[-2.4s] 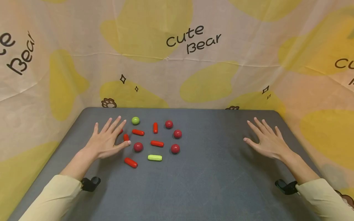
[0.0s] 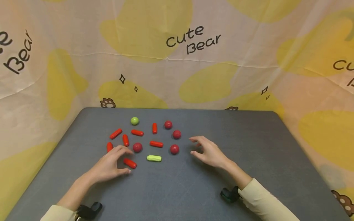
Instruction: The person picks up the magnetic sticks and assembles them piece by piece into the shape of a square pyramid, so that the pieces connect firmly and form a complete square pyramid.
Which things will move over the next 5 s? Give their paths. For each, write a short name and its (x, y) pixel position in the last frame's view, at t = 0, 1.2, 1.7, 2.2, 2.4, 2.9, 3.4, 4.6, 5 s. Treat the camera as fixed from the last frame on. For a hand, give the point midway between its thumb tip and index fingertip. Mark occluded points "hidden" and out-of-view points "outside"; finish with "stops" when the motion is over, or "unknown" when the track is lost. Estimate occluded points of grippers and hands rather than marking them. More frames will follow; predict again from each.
red magnetic stick: (130, 163) (130, 164) (130, 163) (134, 159) (140, 157) (153, 151) (167, 149) (184, 151) (186, 150)
red magnetic ball: (175, 149) (175, 149) (175, 149) (175, 148) (175, 148) (184, 148) (195, 146) (198, 150) (197, 150)
left hand: (129, 164) (130, 167) (131, 165) (135, 161) (141, 159) (154, 152) (167, 150) (184, 152) (186, 152)
right hand: (188, 147) (171, 147) (169, 149) (169, 149) (170, 149) (179, 148) (191, 147) (194, 150) (193, 151)

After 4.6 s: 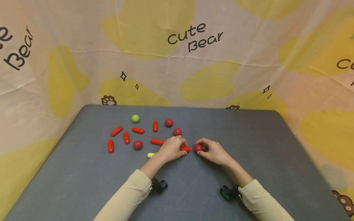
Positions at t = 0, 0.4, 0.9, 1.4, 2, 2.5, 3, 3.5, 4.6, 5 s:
red magnetic ball: (178, 132) (178, 132) (178, 132) (178, 132) (178, 132) (178, 132) (178, 133) (177, 133) (174, 146) (175, 146)
left hand: (185, 150) (187, 150) (183, 150) (180, 147) (174, 131) (179, 130) (179, 133) (177, 133) (174, 146) (174, 146)

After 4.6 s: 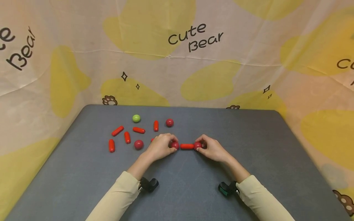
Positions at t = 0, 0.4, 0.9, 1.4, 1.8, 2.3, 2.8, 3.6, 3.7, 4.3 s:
red magnetic stick: (187, 146) (186, 146) (186, 147) (188, 147) (189, 148) (192, 148) (198, 148) (201, 150) stops
red magnetic ball: (197, 145) (197, 145) (195, 151) (196, 156) (197, 157) (198, 159) (201, 159) stops
red magnetic ball: (175, 145) (176, 145) (177, 141) (182, 140) (183, 141) (187, 140) (195, 140) (198, 140) stops
left hand: (174, 146) (175, 145) (177, 142) (180, 140) (181, 140) (175, 141) (164, 149) (157, 156) (156, 157) (160, 156)
right hand: (194, 146) (194, 146) (191, 147) (186, 147) (185, 147) (188, 147) (195, 147) (198, 148) stops

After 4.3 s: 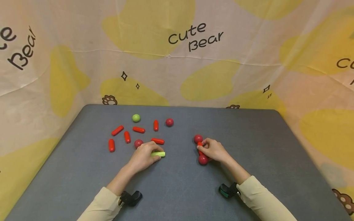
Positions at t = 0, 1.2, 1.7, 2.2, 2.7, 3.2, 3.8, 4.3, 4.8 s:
light green magnetic stick: (158, 154) (182, 140) (185, 140) stops
left hand: (160, 155) (183, 141) (185, 140) (185, 140) (185, 139) (183, 139) (160, 133) (144, 136) (140, 142)
right hand: (198, 148) (195, 148) (194, 148) (194, 146) (192, 137) (192, 138) (194, 139) stops

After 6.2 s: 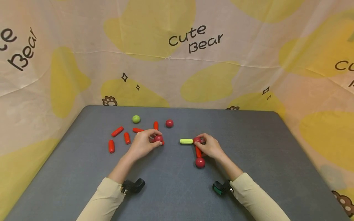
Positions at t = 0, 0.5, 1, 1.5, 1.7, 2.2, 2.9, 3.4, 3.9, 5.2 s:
red magnetic stick: (199, 152) (199, 152) (199, 152) (198, 152) (198, 152) (197, 153) (192, 155) (188, 154) (186, 157) (186, 160)
red magnetic ball: (200, 163) (200, 163) (200, 162) (200, 163) (199, 163) (195, 164) (187, 164) (180, 161) (175, 160) (174, 160)
red magnetic ball: (197, 141) (197, 141) (198, 141) (197, 141) (197, 142) (198, 143) (198, 145) (197, 147) (195, 154) (197, 160)
light green magnetic stick: (186, 141) (186, 141) (187, 142) (186, 142) (186, 141) (188, 141) (188, 141) (188, 141) (191, 143) (195, 148)
red magnetic ball: (159, 139) (172, 138) (176, 141) (176, 142) (176, 141) (177, 139) (178, 136) (180, 134) (186, 135) (193, 139)
left hand: (160, 139) (172, 138) (176, 142) (177, 142) (177, 142) (176, 141) (183, 159) (181, 161) (177, 160) (173, 156)

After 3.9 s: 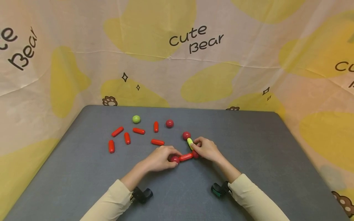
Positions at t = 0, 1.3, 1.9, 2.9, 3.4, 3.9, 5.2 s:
red magnetic ball: (186, 136) (193, 139) stops
red magnetic stick: hidden hidden (158, 142) (158, 142) (164, 140) (174, 141) (183, 139)
left hand: (177, 160) (173, 156) (161, 141) (158, 142) (164, 140) (174, 140) (182, 139)

